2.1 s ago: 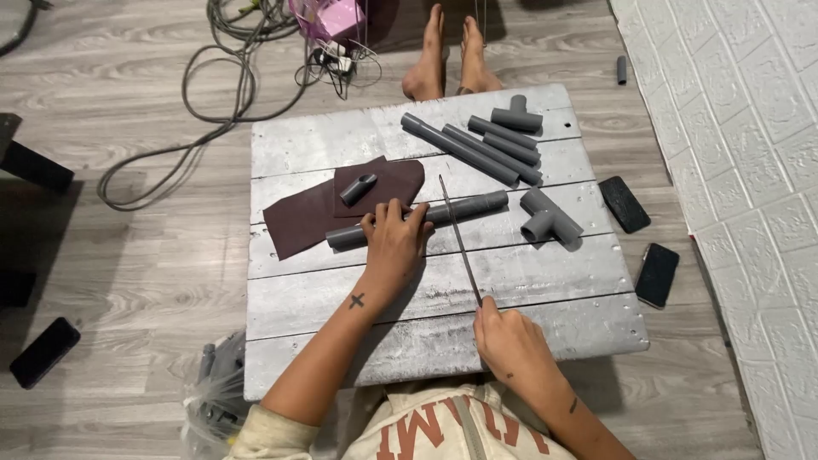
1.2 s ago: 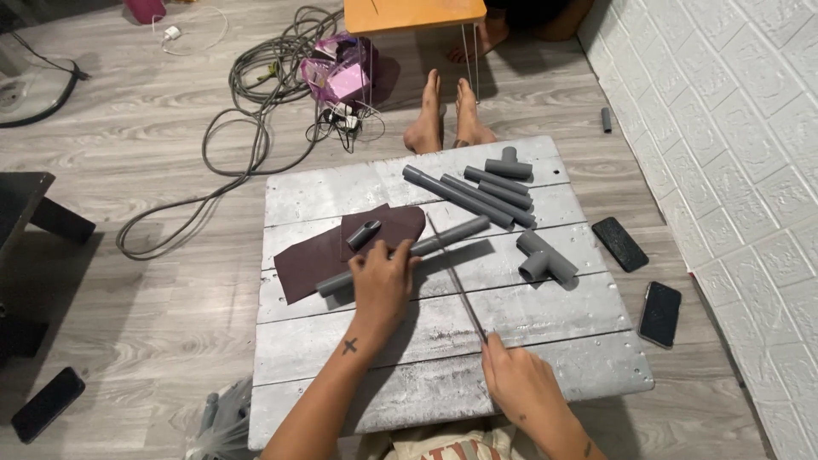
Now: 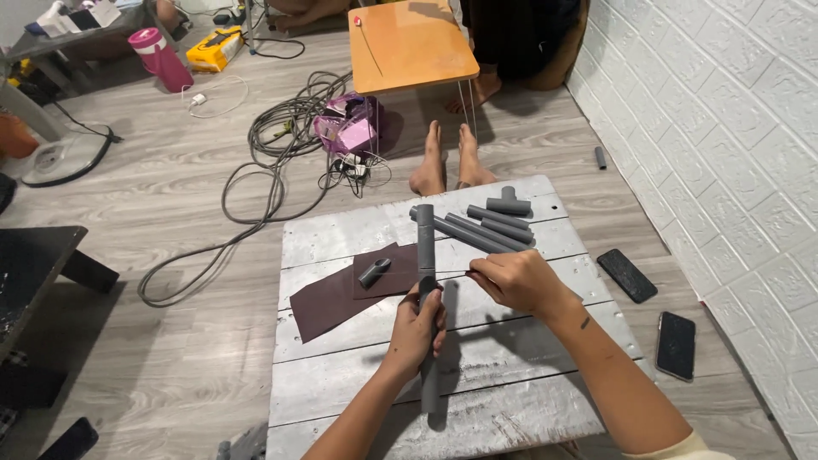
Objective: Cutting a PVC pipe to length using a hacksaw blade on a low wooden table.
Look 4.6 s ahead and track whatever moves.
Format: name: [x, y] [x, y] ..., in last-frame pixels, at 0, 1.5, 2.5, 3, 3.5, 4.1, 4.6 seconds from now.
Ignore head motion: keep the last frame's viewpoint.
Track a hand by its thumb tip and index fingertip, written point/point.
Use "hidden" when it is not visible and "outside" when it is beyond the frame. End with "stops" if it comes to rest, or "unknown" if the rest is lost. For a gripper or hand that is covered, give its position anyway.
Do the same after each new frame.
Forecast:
long gray PVC pipe: [428, 304] [394, 291] [398, 288] [425, 298] [391, 287] [377, 280] [408, 294]
hacksaw blade: [428, 275] [424, 258] [427, 260] [389, 262] [424, 255] [438, 247] [416, 265]
left hand: [438, 289]/[445, 298] [405, 274]/[406, 305] [411, 274]/[404, 295] [444, 289]/[436, 317] [405, 270]/[401, 300] [387, 264]/[387, 288] [423, 280]/[420, 304]
right hand: [471, 272]/[475, 272] [478, 256]/[492, 261] [480, 259]/[490, 262] [450, 274]/[464, 276] [485, 256]/[494, 259] [507, 247]/[509, 248] [479, 265]/[484, 268]

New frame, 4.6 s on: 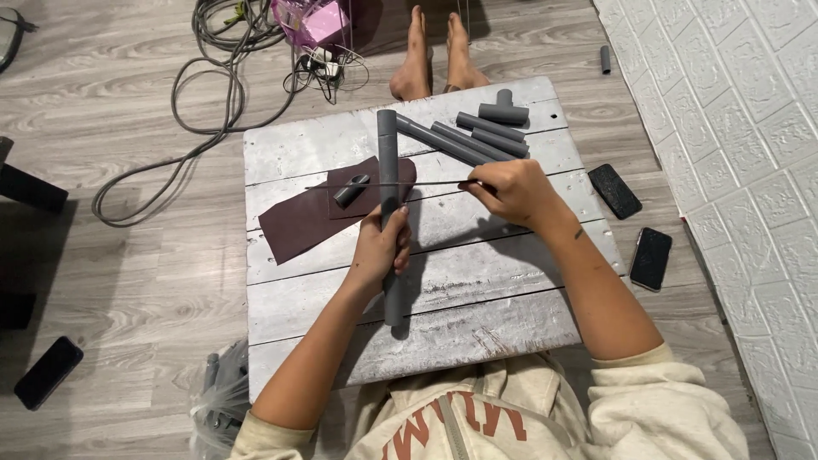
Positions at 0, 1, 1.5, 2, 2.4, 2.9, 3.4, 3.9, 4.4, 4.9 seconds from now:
long gray PVC pipe: [390, 217] [391, 218] [407, 219] [399, 217] [407, 221] [387, 214] [370, 208] [357, 203] [371, 212] [384, 216]
hacksaw blade: [399, 184] [400, 182] [390, 180] [395, 180] [380, 183] [401, 178] [420, 171] [436, 164] [417, 174] [411, 179]
left hand: [407, 202]/[404, 228] [406, 201]/[401, 221] [430, 203]/[416, 236] [415, 201]/[409, 220] [424, 206]/[419, 229] [402, 200]/[398, 220] [386, 195]/[380, 213] [375, 191]/[369, 211] [390, 196]/[383, 219] [401, 202]/[394, 221]
right hand: [469, 184]/[474, 188] [466, 186]/[473, 186] [463, 188]/[476, 194] [464, 185]/[474, 188] [448, 192]/[462, 199] [467, 183]/[477, 189] [487, 175]/[492, 179] [511, 170]/[513, 171] [483, 184]/[486, 182] [473, 189]/[477, 190]

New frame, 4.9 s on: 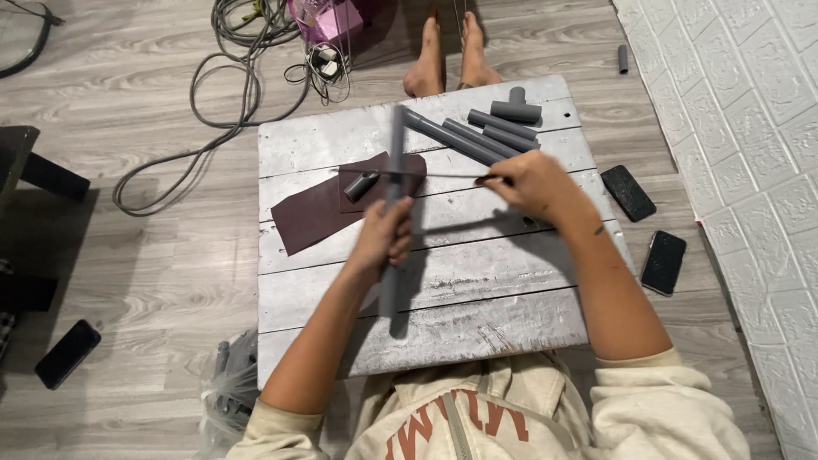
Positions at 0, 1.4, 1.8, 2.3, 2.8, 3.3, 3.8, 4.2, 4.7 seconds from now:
long gray PVC pipe: [394, 211] [426, 220] [426, 219] [425, 222] [419, 219] [418, 214] [416, 213] [417, 220] [386, 209]
hacksaw blade: [422, 175] [390, 174] [387, 174] [374, 148] [383, 183] [383, 174] [386, 174] [384, 186] [422, 170]
left hand: [411, 197]/[404, 216] [452, 225]/[444, 222] [451, 224]/[452, 222] [450, 223]/[452, 221] [443, 223]/[446, 221] [442, 216]/[441, 215] [437, 213]/[437, 215] [441, 217]/[438, 217] [410, 209]/[403, 205]
right hand: [483, 186]/[488, 187] [457, 195]/[484, 199] [459, 195]/[488, 197] [461, 183]/[478, 196] [455, 188]/[478, 197] [455, 189]/[474, 200] [458, 186]/[476, 192] [452, 189]/[469, 195] [485, 170]/[499, 179]

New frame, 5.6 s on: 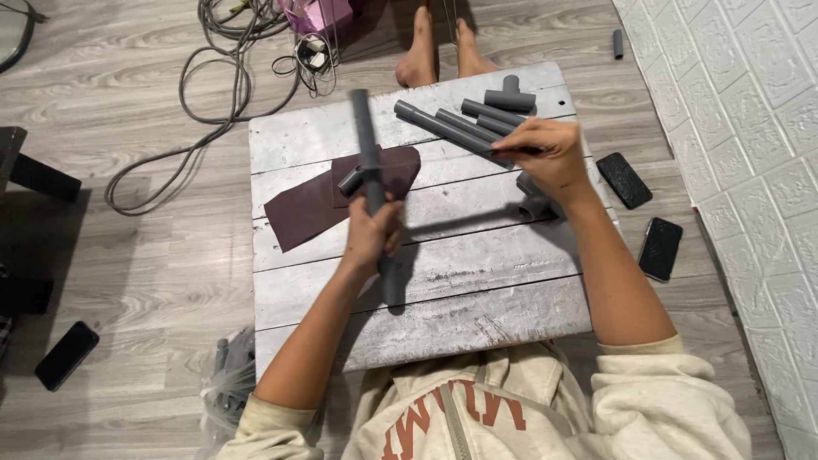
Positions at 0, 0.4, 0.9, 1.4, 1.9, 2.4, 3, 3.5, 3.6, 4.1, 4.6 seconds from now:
long gray PVC pipe: [376, 198] [361, 191] [381, 200] [394, 207] [406, 209] [377, 202] [381, 203] [386, 204] [383, 206] [394, 204] [392, 208]
hacksaw blade: [437, 157] [451, 149] [440, 158] [420, 172] [388, 173] [417, 160] [405, 166] [404, 167] [409, 167] [415, 165] [410, 170]
left hand: [403, 203]/[395, 201] [389, 194]/[382, 193] [409, 200]/[399, 198] [423, 213]/[411, 208] [431, 216]/[423, 212] [402, 198]/[393, 195] [406, 204]/[398, 199] [409, 206]/[402, 199] stops
right hand: [489, 151]/[492, 151] [496, 142]/[499, 141] [486, 149]/[488, 149] [467, 165]/[471, 163] [460, 177]/[461, 172] [489, 158]/[481, 151] [473, 176]/[465, 168] [476, 173]/[465, 166] [483, 169]/[473, 163] [491, 164]/[481, 160] [481, 174]/[472, 169]

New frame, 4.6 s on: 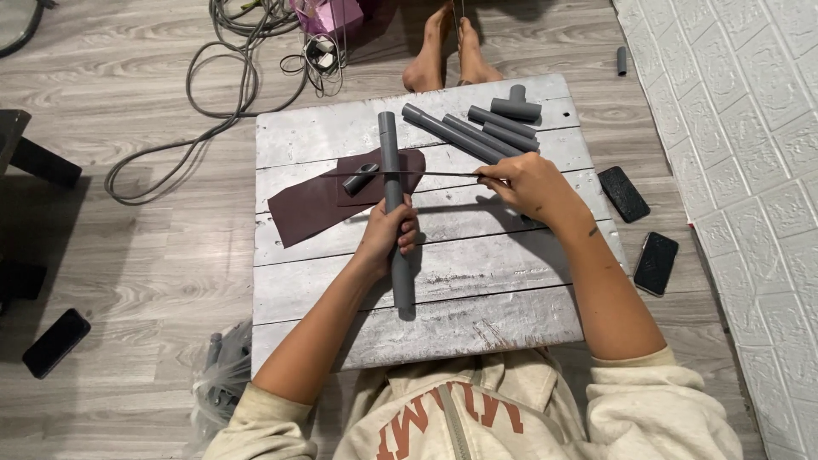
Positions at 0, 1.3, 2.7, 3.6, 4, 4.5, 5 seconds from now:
long gray PVC pipe: [396, 210] [367, 192] [377, 196] [409, 221] [411, 222] [410, 210] [408, 210]
hacksaw blade: [415, 172] [417, 161] [383, 219] [605, 52] [605, 83] [416, 173] [420, 183]
left hand: [417, 211]/[410, 204] [394, 204]/[384, 202] [401, 218]/[394, 211] [434, 239]/[428, 236] [438, 242]/[432, 240] [433, 227]/[428, 224] [433, 224]/[427, 225]
right hand: [485, 180]/[477, 175] [496, 153]/[489, 154] [463, 184]/[461, 186] [580, 117]/[586, 108] [553, 133]/[574, 110] [489, 162]/[484, 168] [473, 178]/[477, 179]

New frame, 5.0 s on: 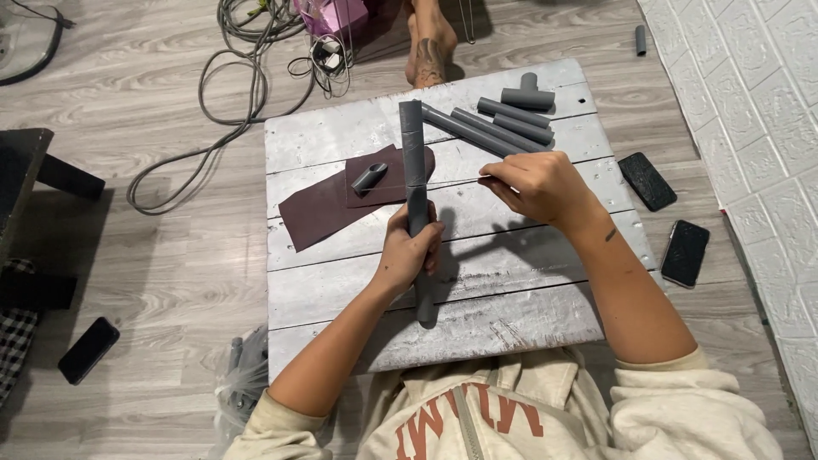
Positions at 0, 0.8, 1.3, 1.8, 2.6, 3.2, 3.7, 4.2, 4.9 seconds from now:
long gray PVC pipe: [417, 211] [392, 204] [417, 210] [401, 204] [399, 204] [400, 205] [430, 219] [435, 216] [433, 212]
hacksaw blade: [428, 183] [428, 167] [410, 179] [428, 167] [434, 164] [439, 166] [396, 182] [408, 175] [407, 171]
left hand: [443, 224]/[437, 225] [418, 210]/[413, 208] [438, 222]/[432, 217] [422, 214]/[419, 214] [425, 210]/[418, 206] [427, 210]/[416, 205] [453, 229]/[447, 224] [456, 226]/[452, 219] [453, 222]/[448, 215]
right hand: [482, 174]/[487, 175] [506, 158]/[507, 162] [485, 172]/[487, 174] [506, 161]/[504, 160] [511, 160]/[512, 159] [514, 162]/[511, 161] [470, 190]/[470, 192] [473, 189]/[472, 188] [473, 184]/[488, 192]

